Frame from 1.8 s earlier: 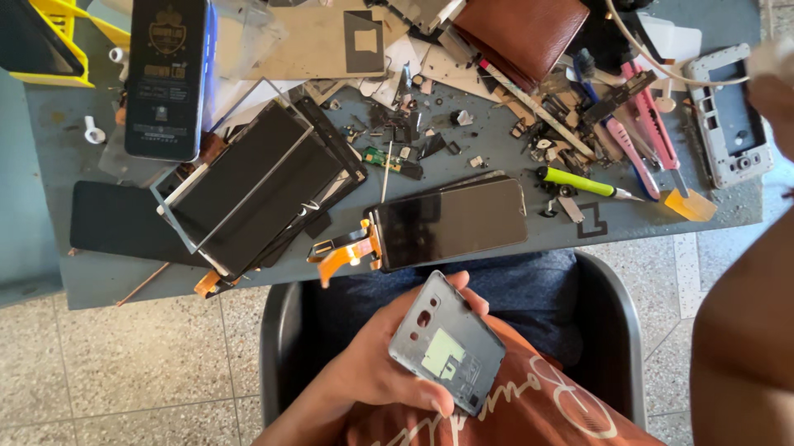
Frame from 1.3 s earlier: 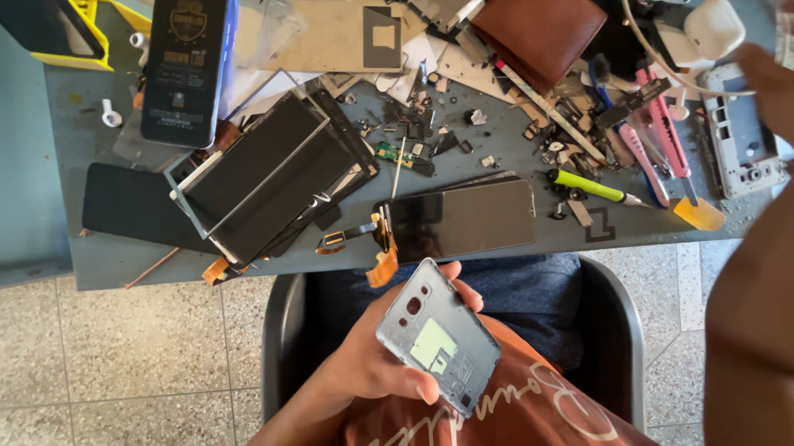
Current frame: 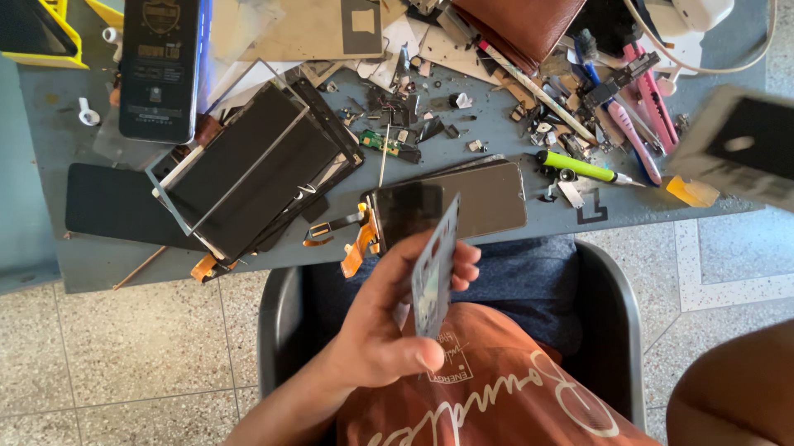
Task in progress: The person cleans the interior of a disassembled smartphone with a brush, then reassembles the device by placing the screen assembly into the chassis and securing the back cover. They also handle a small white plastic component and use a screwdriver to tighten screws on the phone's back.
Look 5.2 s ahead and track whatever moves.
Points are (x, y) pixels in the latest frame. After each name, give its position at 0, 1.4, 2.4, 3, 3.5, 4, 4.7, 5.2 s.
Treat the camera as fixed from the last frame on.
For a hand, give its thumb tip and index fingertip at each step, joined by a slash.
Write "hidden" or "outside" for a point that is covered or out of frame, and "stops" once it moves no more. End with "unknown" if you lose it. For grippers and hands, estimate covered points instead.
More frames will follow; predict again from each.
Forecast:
dark phone back cover: (435, 275) (228, 172) (236, 162) stops
silver phone chassis: (742, 146) (465, 203) stops
green screwdriver: (586, 170) (586, 170) (650, 136) (570, 141) (511, 141) (484, 139) (492, 139) (565, 121)
left hand: (429, 359)/(449, 234) (251, 177)/(184, 117) (468, 326)/(479, 311) (469, 268)/(474, 246) (459, 273)/(472, 247) (460, 270)/(473, 244) (459, 267)/(472, 241) (467, 265)/(474, 241)
right hand: (772, 165)/(758, 133) (617, 158)/(634, 144) (632, 142)/(629, 127) (554, 148)/(558, 135) (505, 156)/(490, 136) (492, 153)/(482, 134) (490, 154)/(481, 134) (546, 135)/(558, 120)

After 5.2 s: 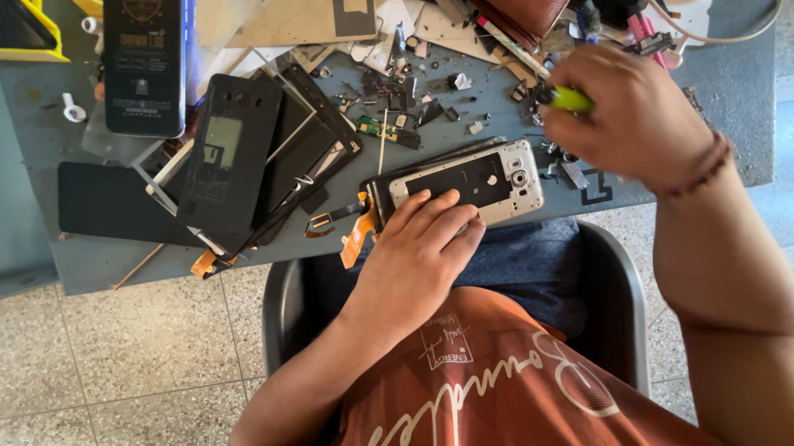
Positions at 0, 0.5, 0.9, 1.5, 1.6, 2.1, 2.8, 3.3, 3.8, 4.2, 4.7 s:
green screwdriver: (567, 99) (551, 224) (651, 214) (672, 239) (668, 240) (663, 240) (663, 229) (644, 162) (611, 133) (616, 128) (600, 131)
left hand: (470, 251)/(476, 226) (503, 239)/(502, 226) (500, 232)/(501, 220) (509, 258)/(512, 240) (509, 257)/(512, 239) (507, 253)/(512, 236) (508, 240)/(514, 217) (508, 233)/(493, 183) (510, 239)/(482, 186) (505, 230)/(484, 186) (506, 231)/(485, 186)
right hand: (547, 115)/(559, 99) (522, 236)/(518, 220) (661, 212)/(599, 211) (690, 252)/(685, 236) (687, 253)/(684, 241) (694, 254)/(687, 231) (664, 240)/(705, 199) (628, 170)/(661, 116) (587, 141)/(633, 96) (598, 137)/(634, 94) (579, 143)/(625, 98)

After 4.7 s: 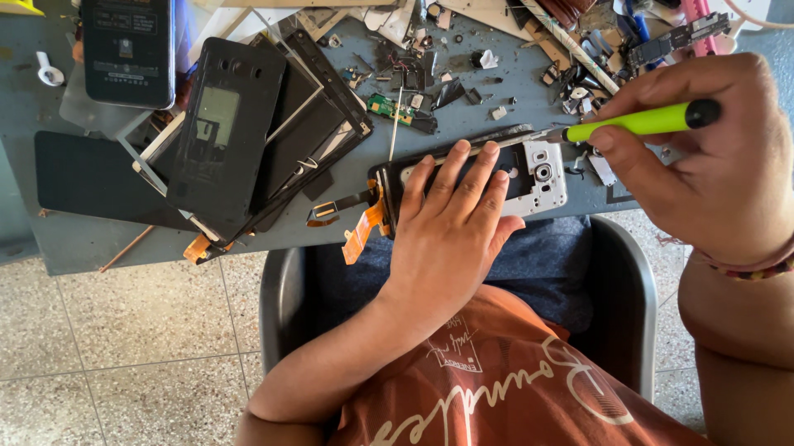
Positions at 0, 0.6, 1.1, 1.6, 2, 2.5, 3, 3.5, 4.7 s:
green screwdriver: (635, 124) (602, 126) (605, 110) (596, 125) (609, 102) (588, 116) (578, 118) (586, 114) (588, 114)
right hand: (608, 135)/(668, 87) (580, 149)/(600, 116) (572, 138)/(604, 99) (575, 149)/(597, 115) (573, 126)/(604, 95) (560, 143)/(589, 112) (550, 148)/(571, 106) (569, 154)/(582, 93) (553, 152)/(586, 102)

